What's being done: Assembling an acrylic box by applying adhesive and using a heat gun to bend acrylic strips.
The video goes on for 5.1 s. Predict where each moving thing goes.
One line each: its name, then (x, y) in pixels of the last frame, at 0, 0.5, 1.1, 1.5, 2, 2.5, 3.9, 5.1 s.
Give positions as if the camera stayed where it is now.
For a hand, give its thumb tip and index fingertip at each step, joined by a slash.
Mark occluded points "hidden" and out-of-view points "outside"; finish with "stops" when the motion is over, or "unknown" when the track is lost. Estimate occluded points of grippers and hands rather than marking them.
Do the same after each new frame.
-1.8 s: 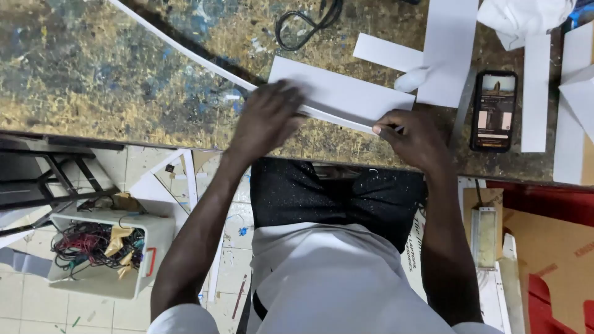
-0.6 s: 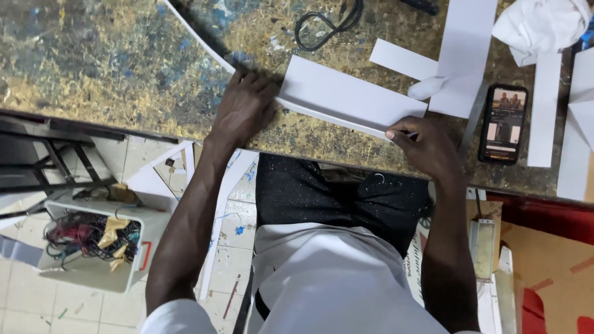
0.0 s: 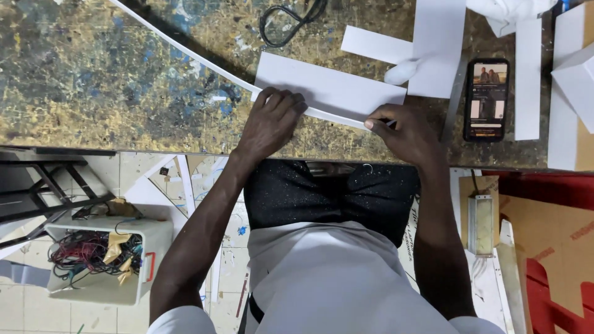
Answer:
small translucent glue bottle: (400, 73) (400, 73) (400, 73) (400, 73) (400, 73) (399, 79) (362, 85) (363, 83)
left hand: (297, 114)/(305, 106) (300, 116)/(300, 115) (308, 116)/(302, 115) (321, 121)/(318, 119) (320, 127)/(318, 116) (315, 125)/(317, 117) (318, 124)/(319, 124) (315, 129)/(315, 129)
right hand: (368, 120)/(366, 119) (369, 121)/(368, 119) (360, 120)/(354, 116) (359, 120)/(354, 115) (410, 86)/(432, 54) (388, 81)/(400, 51) (350, 83)/(357, 72) (350, 83)/(356, 73)

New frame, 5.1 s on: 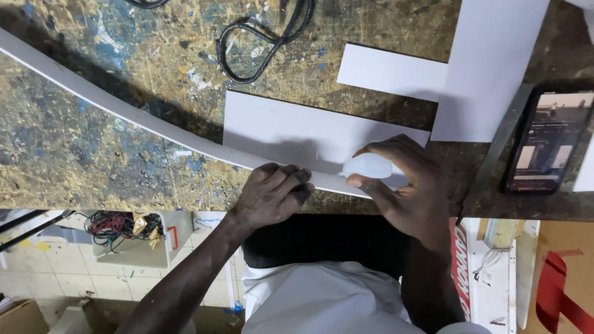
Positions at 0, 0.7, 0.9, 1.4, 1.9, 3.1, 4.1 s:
long white acrylic strip: (204, 148) (206, 150) (206, 150) (207, 164) (212, 164) (198, 171) (202, 170)
small translucent glue bottle: (368, 167) (400, 178) (380, 173) (342, 157) stops
left hand: (309, 191)/(309, 187) (310, 189)/(308, 185) (311, 188)/(309, 182) (314, 189)/(308, 184) (317, 188)/(309, 184) (271, 181)/(261, 177) (276, 177)/(265, 174)
right hand: (348, 175)/(357, 155) (378, 191)/(409, 156) (355, 178)/(372, 156) (355, 194)/(355, 185) (352, 197)/(350, 188) (350, 200)/(340, 193) (350, 208)/(333, 195)

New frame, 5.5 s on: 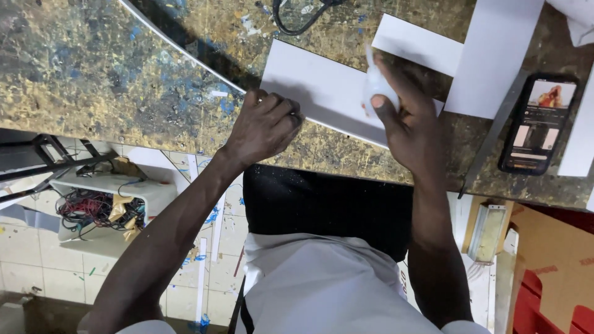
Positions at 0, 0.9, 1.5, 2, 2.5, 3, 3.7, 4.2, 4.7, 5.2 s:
long white acrylic strip: (241, 91) (232, 83) (232, 87) (230, 87) (231, 89) (231, 88) (232, 88) (235, 88) (234, 96) (262, 97)
small translucent glue bottle: (380, 91) (346, 91) (335, 89) (352, 91) (369, 95) (362, 95) (360, 102) (408, 100) (349, 97) (386, 112)
wide white rectangular acrylic panel: (347, 95) (347, 95) (347, 95) (347, 95) (347, 95) (347, 95) (347, 95) (347, 95) (347, 95) (377, 110)
left hand: (301, 119)/(295, 118) (299, 120)/(301, 120) (295, 125)/(299, 125) (293, 125)/(300, 125) (292, 127)/(298, 127) (293, 125)/(297, 126) (295, 120)/(298, 122) (297, 121)/(291, 123) (299, 124)/(292, 121) (329, 134)/(324, 132)
right hand: (375, 96)/(378, 59) (331, 90)/(335, 76) (324, 91)/(324, 75) (340, 90)/(341, 76) (358, 94)/(357, 77) (350, 94)/(351, 81) (342, 107)/(350, 90) (388, 109)/(422, 79) (345, 116)/(359, 73) (391, 143)/(399, 124)

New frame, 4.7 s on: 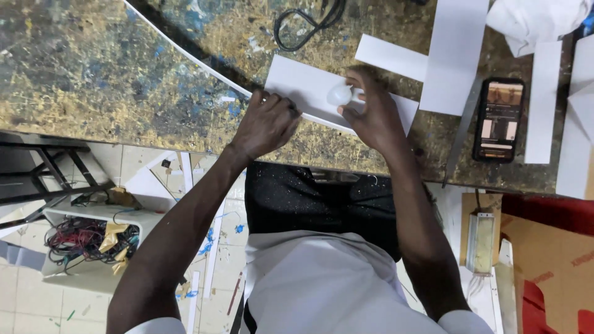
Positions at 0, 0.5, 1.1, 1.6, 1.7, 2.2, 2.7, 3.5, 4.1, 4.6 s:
long white acrylic strip: (244, 94) (267, 95) (277, 98) (277, 102) (275, 97) (273, 96) (272, 95) (270, 95) stops
small translucent glue bottle: (341, 95) (372, 108) (372, 108) (372, 108) (372, 108) (372, 108) (372, 108) (374, 98) (335, 90) (324, 90)
wide white rectangular acrylic panel: (339, 98) (365, 108) stops
left hand: (299, 118)/(293, 116) (325, 126)/(320, 125) (322, 128)/(324, 125) (297, 114)/(294, 114) (291, 111)/(295, 102) (287, 111)/(292, 98) (294, 112)/(292, 109) (290, 112)/(289, 107) (290, 109)/(286, 112) (290, 108)/(285, 110)
right hand: (338, 109)/(347, 72) (379, 131)/(384, 116) (369, 137)/(372, 133) (369, 136)/(374, 133) (369, 134)/(375, 139) (368, 133)/(373, 137) (388, 122)/(396, 115) (360, 99)/(379, 85) (324, 80)/(325, 62) (315, 83)/(312, 68)

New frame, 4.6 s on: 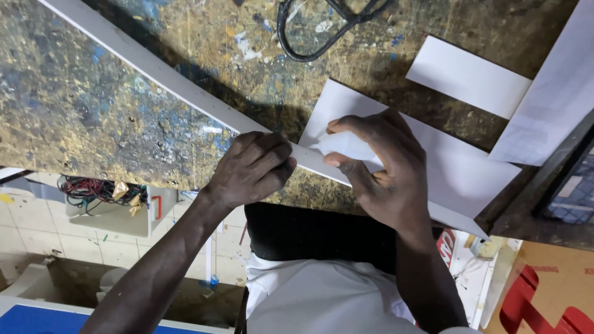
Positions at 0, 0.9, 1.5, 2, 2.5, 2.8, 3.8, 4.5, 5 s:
small translucent glue bottle: (348, 147) (358, 154) (381, 162) (400, 169) (381, 167) (353, 161) (457, 177) (457, 138) (456, 133)
left hand: (295, 160)/(289, 164) (293, 159)/(288, 163) (295, 159)/(284, 167) (292, 157)/(283, 165) (294, 158)/(282, 167) (292, 159)/(289, 164) (288, 152)/(287, 154) (299, 156)/(290, 150) (298, 153)/(286, 142)
right hand: (335, 150)/(331, 132) (338, 157)/(342, 140) (366, 162)/(363, 147) (381, 170)/(384, 152) (360, 171)/(362, 154) (331, 169)/(340, 148) (451, 187)/(483, 177) (445, 152)/(476, 119) (450, 148)/(472, 140)

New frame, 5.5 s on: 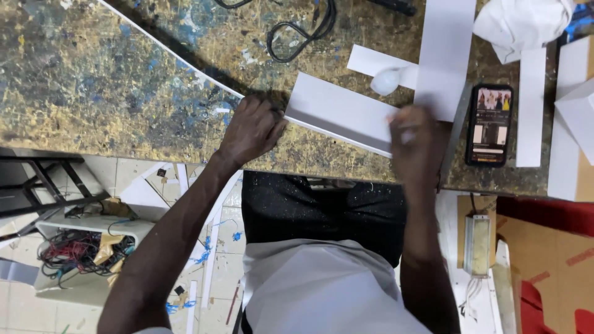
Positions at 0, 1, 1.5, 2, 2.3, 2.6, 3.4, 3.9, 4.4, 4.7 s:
long white acrylic strip: (262, 106) (260, 108) (261, 107) (262, 106) (265, 107) (266, 109) (262, 119) (253, 118) (249, 104) (248, 102)
small translucent glue bottle: (386, 82) (386, 82) (386, 82) (386, 82) (386, 82) (386, 82) (392, 78) (451, 83) (467, 79) (461, 70)
left hand: (286, 121)/(277, 120) (288, 121)/(278, 122) (289, 122)/(278, 122) (287, 121)/(277, 121) (290, 123)/(278, 122) (289, 122)/(278, 119) (287, 135)/(278, 131) (280, 129)/(270, 128) (273, 115)/(266, 114) (275, 111)/(262, 116)
right hand: (386, 118)/(394, 118) (321, 127)/(317, 132) (313, 160)/(299, 152) (326, 154)/(317, 145) (323, 157)/(316, 154) (339, 145)/(340, 131) (376, 87)/(391, 65) (437, 84)/(448, 87) (458, 93)/(492, 78) (373, 83)/(379, 64)

